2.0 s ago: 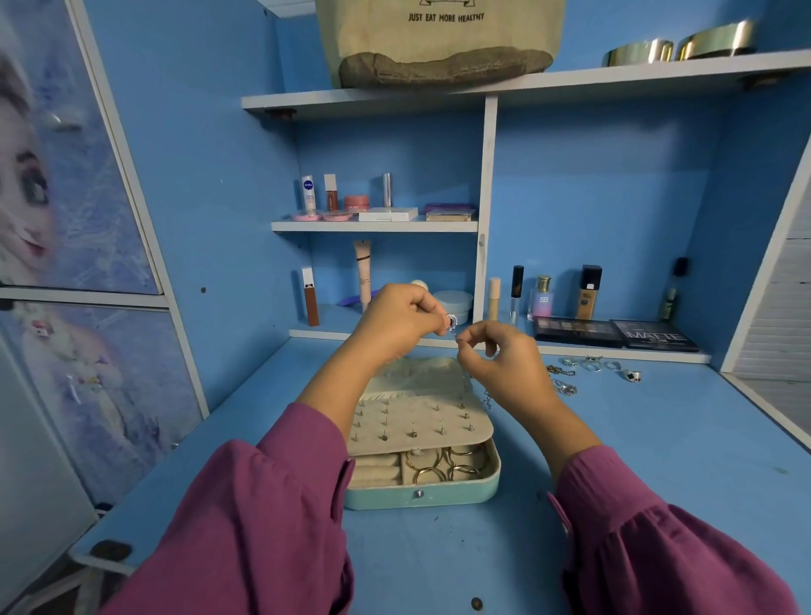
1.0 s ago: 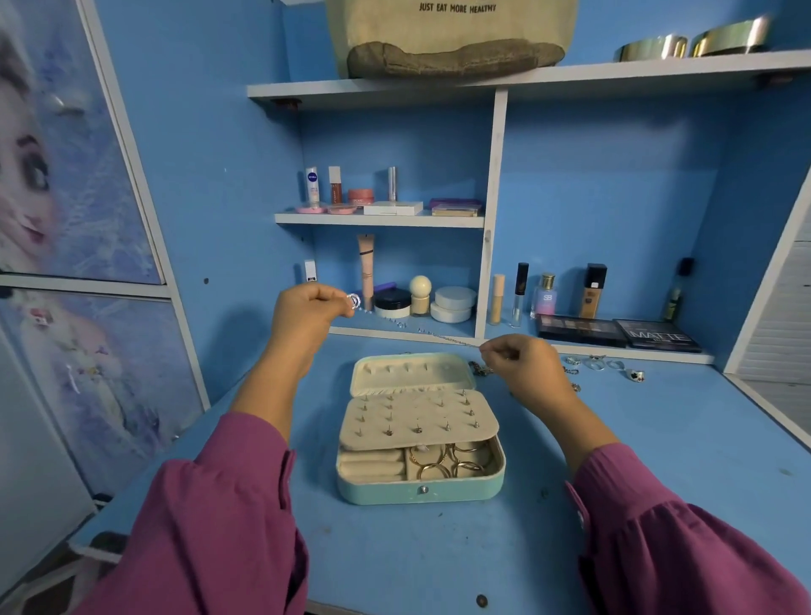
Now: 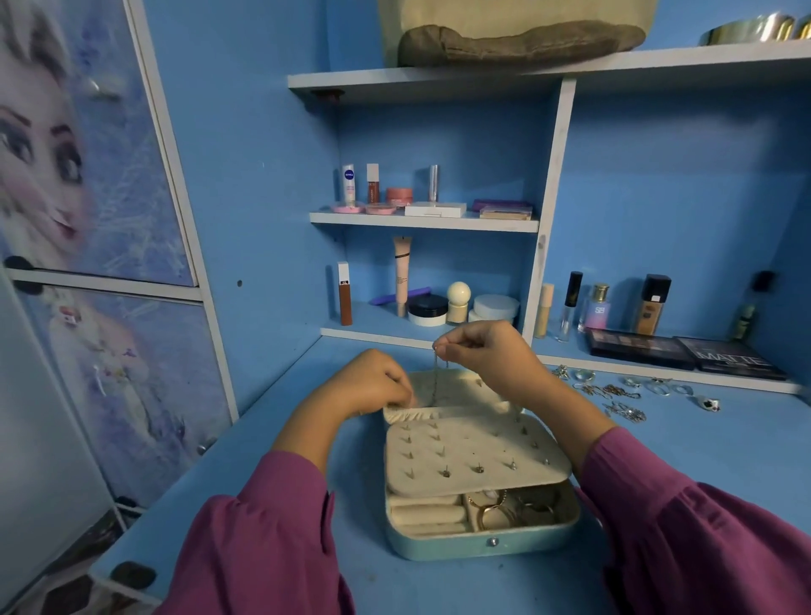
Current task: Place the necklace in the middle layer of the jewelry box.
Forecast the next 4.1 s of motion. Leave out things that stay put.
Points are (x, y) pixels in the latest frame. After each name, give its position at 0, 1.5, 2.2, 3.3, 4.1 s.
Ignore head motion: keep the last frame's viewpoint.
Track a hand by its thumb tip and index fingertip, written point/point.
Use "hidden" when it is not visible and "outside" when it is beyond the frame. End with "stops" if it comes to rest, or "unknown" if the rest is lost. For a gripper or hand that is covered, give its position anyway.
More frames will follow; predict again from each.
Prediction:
silver beaded necklace with round pendant: (433, 396) (419, 395) (416, 398) (409, 395) hidden
left hand: (410, 396)/(418, 397) (388, 369)/(400, 374) (423, 357)/(414, 398) (409, 352)/(394, 401) (425, 358)/(415, 410)
right hand: (439, 344)/(436, 348) (439, 388)/(429, 391) (438, 366)/(436, 400) stops

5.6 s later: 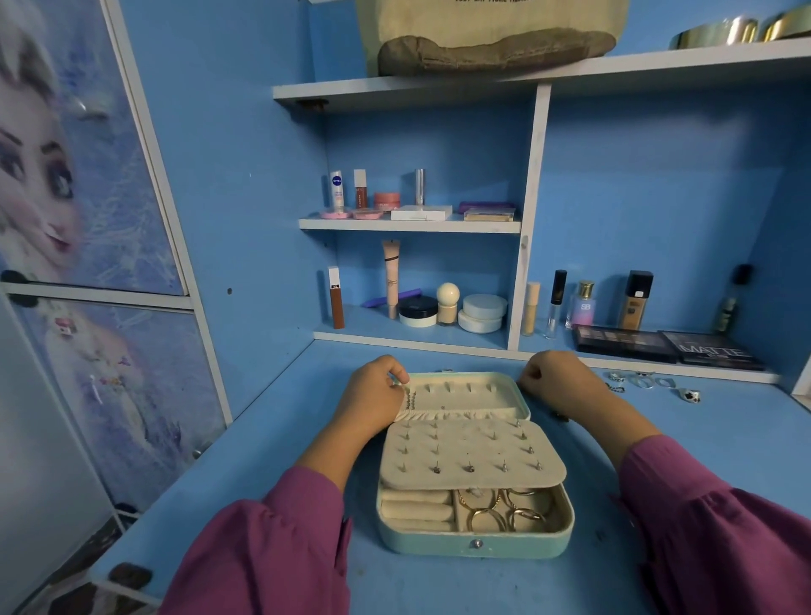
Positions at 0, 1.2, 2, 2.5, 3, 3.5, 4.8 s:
rose gold chain necklace: hidden (449, 364) (436, 372) (442, 394) (431, 400) (434, 400) hidden
left hand: (392, 385)/(406, 380) (450, 345)/(454, 346) (436, 352)/(437, 359) (442, 375)/(447, 359) (426, 373)/(435, 374) (426, 368)/(438, 373) (445, 363)/(429, 403)
right hand: (525, 378)/(526, 390) (443, 356)/(449, 351) (448, 367)/(446, 371) (444, 355)/(442, 365) (453, 385)/(444, 380) (444, 394)/(432, 393) (442, 380)/(436, 404)

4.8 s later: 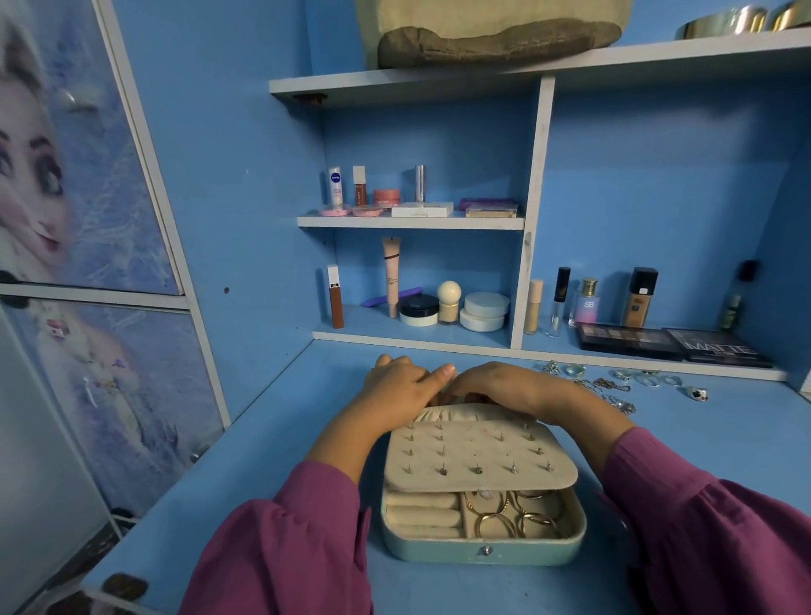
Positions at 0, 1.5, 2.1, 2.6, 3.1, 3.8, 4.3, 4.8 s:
thin silver chain necklace: hidden (546, 388) (516, 369) (494, 342) (478, 323) (475, 340) (470, 379) (476, 388)
left hand: (448, 363)/(432, 404) (422, 325)/(434, 350) (474, 357)/(477, 338) (486, 365)/(488, 359) (466, 343)/(471, 357) (470, 400)/(476, 396) (452, 383)/(474, 367) (465, 360)/(465, 351)
right hand: (446, 380)/(440, 405) (549, 393)/(551, 385) (509, 325)/(508, 338) (486, 271)/(477, 280) (511, 228)/(501, 234) (501, 236)/(492, 244) (470, 309)/(465, 322) (467, 327)/(464, 338)

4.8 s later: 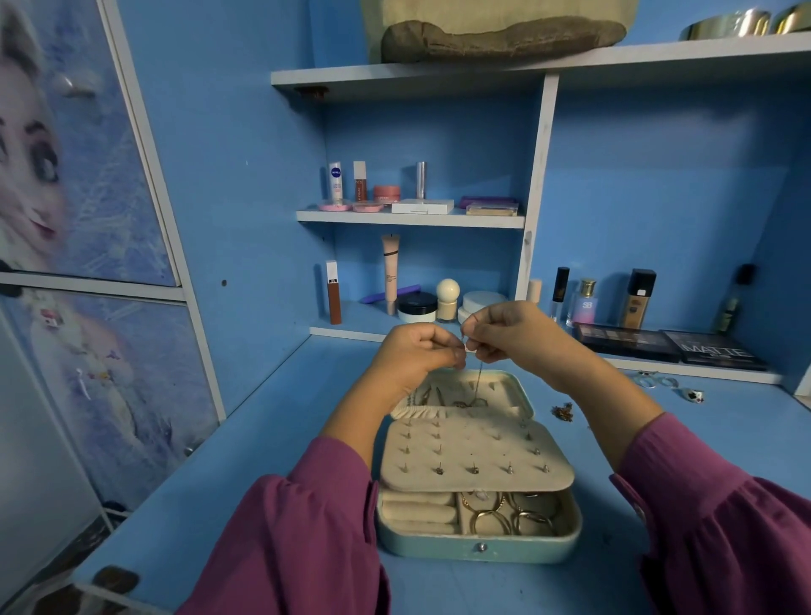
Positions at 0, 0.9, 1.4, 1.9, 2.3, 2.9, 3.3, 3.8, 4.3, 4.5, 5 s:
thin silver chain necklace: (474, 385) (461, 401) (458, 399) (459, 397) stops
fine light chain necklace: hidden hidden hidden hidden hidden hidden hidden hidden hidden (577, 382) (516, 338)
left hand: (463, 358)/(464, 348) (439, 380)/(437, 382) (462, 368)/(448, 401) (463, 359)/(444, 404) (464, 359)/(448, 401) (464, 358)/(450, 397) (467, 358)/(448, 400) (461, 336)/(471, 370) (447, 326)/(461, 351) (442, 322)/(458, 344) (474, 332)/(481, 315)
right hand: (465, 325)/(463, 335) (474, 385)/(470, 391) (467, 377)/(481, 407) (468, 383)/(463, 406) (472, 374)/(472, 405) (461, 374)/(470, 408) (471, 394)/(483, 410) (561, 360)/(555, 364) (569, 379)/(581, 379) (573, 368)/(585, 383) (523, 301)/(519, 316)

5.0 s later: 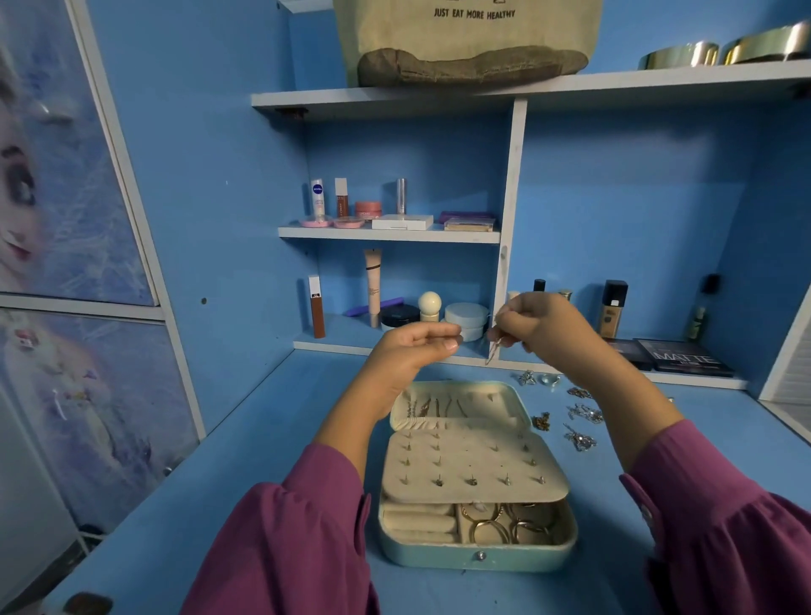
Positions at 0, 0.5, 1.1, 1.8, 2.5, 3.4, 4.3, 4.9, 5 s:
fine light chain necklace: (492, 351) (449, 389) (419, 395) (414, 395) (442, 409) (434, 409) (449, 409) (459, 409) (459, 409)
left hand: (451, 345)/(458, 329) (425, 367)/(427, 366) (402, 378)/(413, 380) (387, 374)/(409, 374) (413, 395)/(420, 408) (437, 367)/(413, 415) (435, 373)/(405, 417) (432, 354)/(432, 385) (432, 355)/(433, 383)
right hand: (498, 315)/(495, 329) (444, 371)/(438, 373) (427, 393)/(418, 391) (424, 393)/(407, 391) (453, 405)/(447, 414) (433, 400)/(444, 419) (432, 404)/(450, 424) (530, 394)/(531, 397) (532, 404)/(553, 413)

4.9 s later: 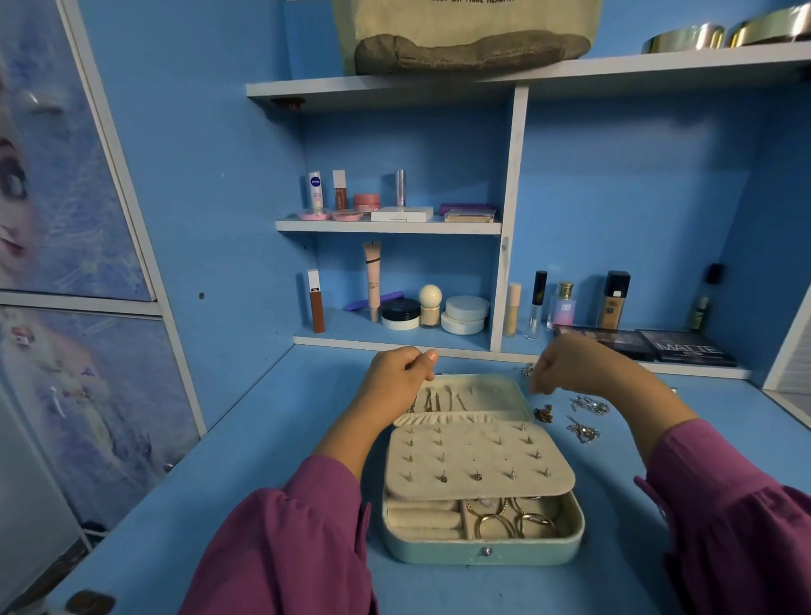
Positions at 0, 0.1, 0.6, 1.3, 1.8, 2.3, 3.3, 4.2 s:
dark gold chain necklace: (544, 413) (544, 413) (538, 403) (464, 377) (464, 399) stops
left hand: (433, 347)/(433, 378) (433, 348)/(435, 376) (428, 343)/(434, 367) (463, 357)/(468, 347) (432, 368)/(435, 373) (427, 364)/(435, 372) (444, 373)/(458, 379) (436, 391)/(438, 401)
right hand: (532, 386)/(533, 389) (535, 396)/(555, 405) (533, 369)/(546, 389) (476, 329)/(475, 339) (458, 382)/(454, 376) (463, 384)/(453, 383) (467, 388)/(455, 390) (469, 385)/(473, 400)

